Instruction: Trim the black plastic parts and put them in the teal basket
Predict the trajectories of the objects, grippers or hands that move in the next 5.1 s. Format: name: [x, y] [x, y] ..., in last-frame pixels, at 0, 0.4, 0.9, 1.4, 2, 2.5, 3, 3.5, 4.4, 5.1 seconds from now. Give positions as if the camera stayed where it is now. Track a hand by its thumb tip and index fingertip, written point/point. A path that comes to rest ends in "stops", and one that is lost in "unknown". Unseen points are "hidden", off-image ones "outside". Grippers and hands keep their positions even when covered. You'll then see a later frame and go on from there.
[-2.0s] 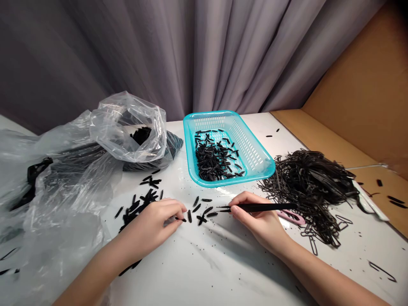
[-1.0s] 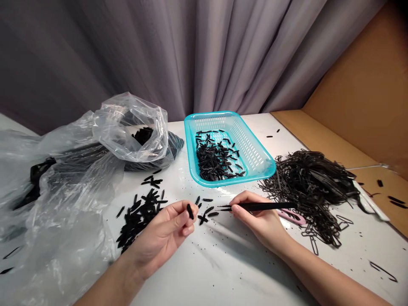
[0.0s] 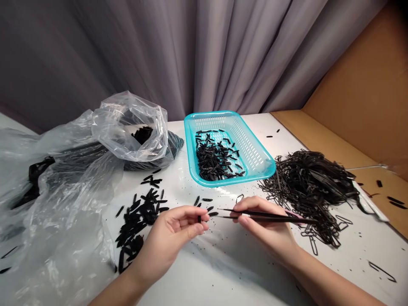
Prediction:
black tweezers: [268, 218] [263, 236] [261, 231] [245, 224] [249, 234] [225, 225] [227, 228] [243, 231] [224, 224] [219, 220]
small black plastic part: [200, 219] [207, 232] [207, 232] [208, 230] [189, 223] [191, 225] [184, 210] hidden hidden hidden
left hand: [205, 224]/[207, 214] [215, 244]/[217, 224] [215, 243]/[219, 225] [216, 240]/[218, 225] [185, 206]/[194, 211] [189, 220]/[196, 229] [189, 209]/[194, 216] [213, 169]/[218, 173] unknown
right hand: [237, 217]/[235, 212] [234, 241]/[229, 235] [231, 237]/[227, 237] [231, 235]/[230, 235] [234, 221]/[222, 223] [219, 216]/[215, 224] [222, 216]/[220, 224] [239, 217]/[233, 224] [216, 212]/[216, 216] [214, 211]/[212, 216]

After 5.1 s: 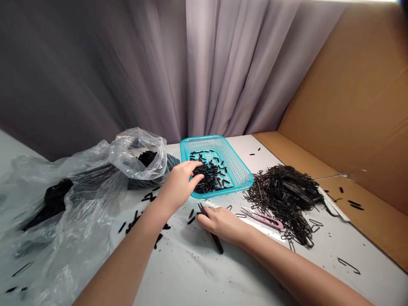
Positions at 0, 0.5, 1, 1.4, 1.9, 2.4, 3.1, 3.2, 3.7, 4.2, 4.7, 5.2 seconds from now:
black tweezers: [211, 229] [231, 191] [251, 196] [259, 204] [266, 226] [281, 231] [255, 256] [211, 304] [208, 280] [226, 254] [280, 223] [281, 220]
pair of small black plastic parts: [191, 217] [191, 215] [206, 213] hidden hidden hidden hidden hidden hidden hidden hidden hidden
left hand: [200, 175]/[203, 167] [191, 217]/[194, 217] [198, 214]/[207, 218] [200, 203]/[206, 189] [232, 245]/[227, 214] [232, 256]/[223, 221] [187, 222]/[189, 228] [183, 218]/[185, 223] [173, 217]/[175, 219] [168, 215]/[169, 216] stops
right hand: [206, 220]/[205, 226] [225, 181]/[225, 189] [242, 186]/[244, 195] [250, 193]/[252, 201] [261, 217]/[262, 224] [267, 217]/[274, 225] [266, 240]/[227, 239] [220, 262]/[185, 277] [221, 238]/[195, 249] [226, 228]/[208, 230] [273, 207]/[254, 204] [279, 206]/[259, 199]

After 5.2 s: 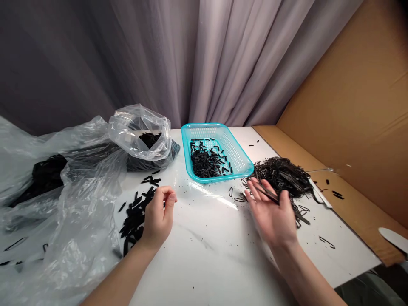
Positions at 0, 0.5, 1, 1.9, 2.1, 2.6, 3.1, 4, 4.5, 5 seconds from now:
black tweezers: [278, 202] [289, 213] [296, 220] [236, 210] [288, 206] [281, 219] [295, 211] [235, 205] [228, 197] [229, 200]
small black plastic part: hidden hidden hidden hidden hidden [178, 189] [178, 189] [196, 200] stops
left hand: [173, 195]/[174, 197] [174, 195]/[175, 197] [174, 195]/[175, 197] [173, 194]/[174, 196] [176, 195]/[176, 198] [178, 194]/[180, 196] [180, 194]/[179, 194] [198, 204]/[197, 202] [199, 206]/[200, 201] [197, 202]/[199, 198]
right hand: [277, 190]/[259, 184] [291, 201]/[267, 191] [288, 206]/[267, 198] [241, 197]/[221, 199] [292, 193]/[265, 186] [283, 206]/[257, 197] [301, 196]/[273, 188] [221, 197]/[217, 197] [218, 199]/[216, 194] [213, 205]/[211, 200]

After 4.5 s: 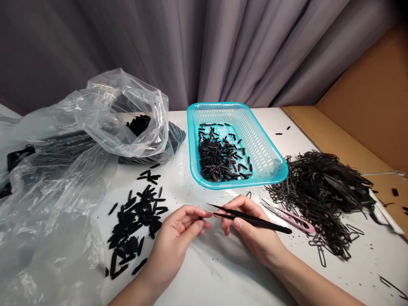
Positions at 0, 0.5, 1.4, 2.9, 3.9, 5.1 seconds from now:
black tweezers: [250, 219] [250, 224] [250, 225] [253, 225] [247, 217] [257, 210]
left hand: [204, 221]/[206, 216] [201, 217]/[205, 210] [204, 218]/[208, 210] [204, 221]/[209, 212] [206, 221]/[211, 213] [203, 231]/[213, 225]
right hand: [234, 221]/[229, 210] [225, 227]/[223, 220] [224, 228]/[220, 223] [226, 225]/[223, 223] [225, 216]/[223, 222] [236, 201]/[233, 208]

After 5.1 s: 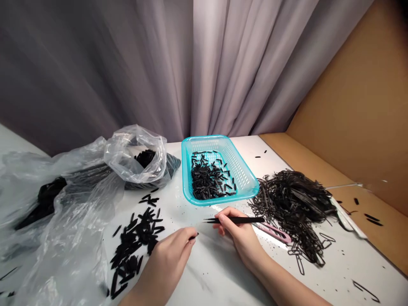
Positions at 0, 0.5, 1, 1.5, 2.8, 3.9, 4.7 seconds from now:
black tweezers: [235, 220] [238, 219] [237, 221] [236, 227] [315, 227] [235, 233] [232, 242]
small black plastic part: hidden hidden [163, 232] [193, 232] hidden [301, 170] [301, 170]
small black plastic part: hidden hidden hidden hidden [164, 224] [195, 235] [196, 238]
left hand: [194, 242]/[202, 235] [175, 204]/[182, 204] [162, 228]/[163, 234] [195, 231]/[193, 231] [166, 225]/[164, 232] [198, 243]/[195, 236] [198, 241]/[199, 233]
right hand: [218, 214]/[218, 221] [222, 212]/[220, 221] [221, 214]/[220, 223] [218, 224]/[216, 222] [291, 214]/[285, 195] [218, 234]/[218, 233] [213, 243]/[209, 243]

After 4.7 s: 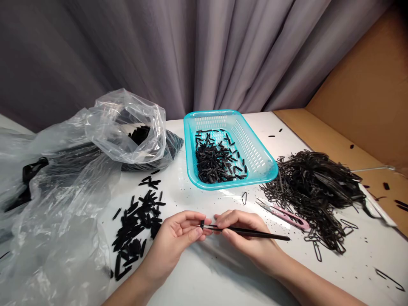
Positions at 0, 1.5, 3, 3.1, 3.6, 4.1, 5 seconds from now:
black tweezers: [246, 232] [243, 220] [251, 229] [250, 226] [246, 233] [270, 226] [265, 222]
left hand: [205, 228]/[206, 220] [209, 228]/[214, 220] [209, 229]/[212, 218] [209, 228]/[212, 218] [212, 231]/[215, 221] [208, 231]/[205, 228] [161, 210]/[162, 215]
right hand: [223, 232]/[219, 232] [226, 222]/[223, 226] [228, 228]/[225, 228] [228, 225]/[225, 225] [228, 237]/[221, 224] [242, 217]/[242, 215] [236, 214]/[236, 214]

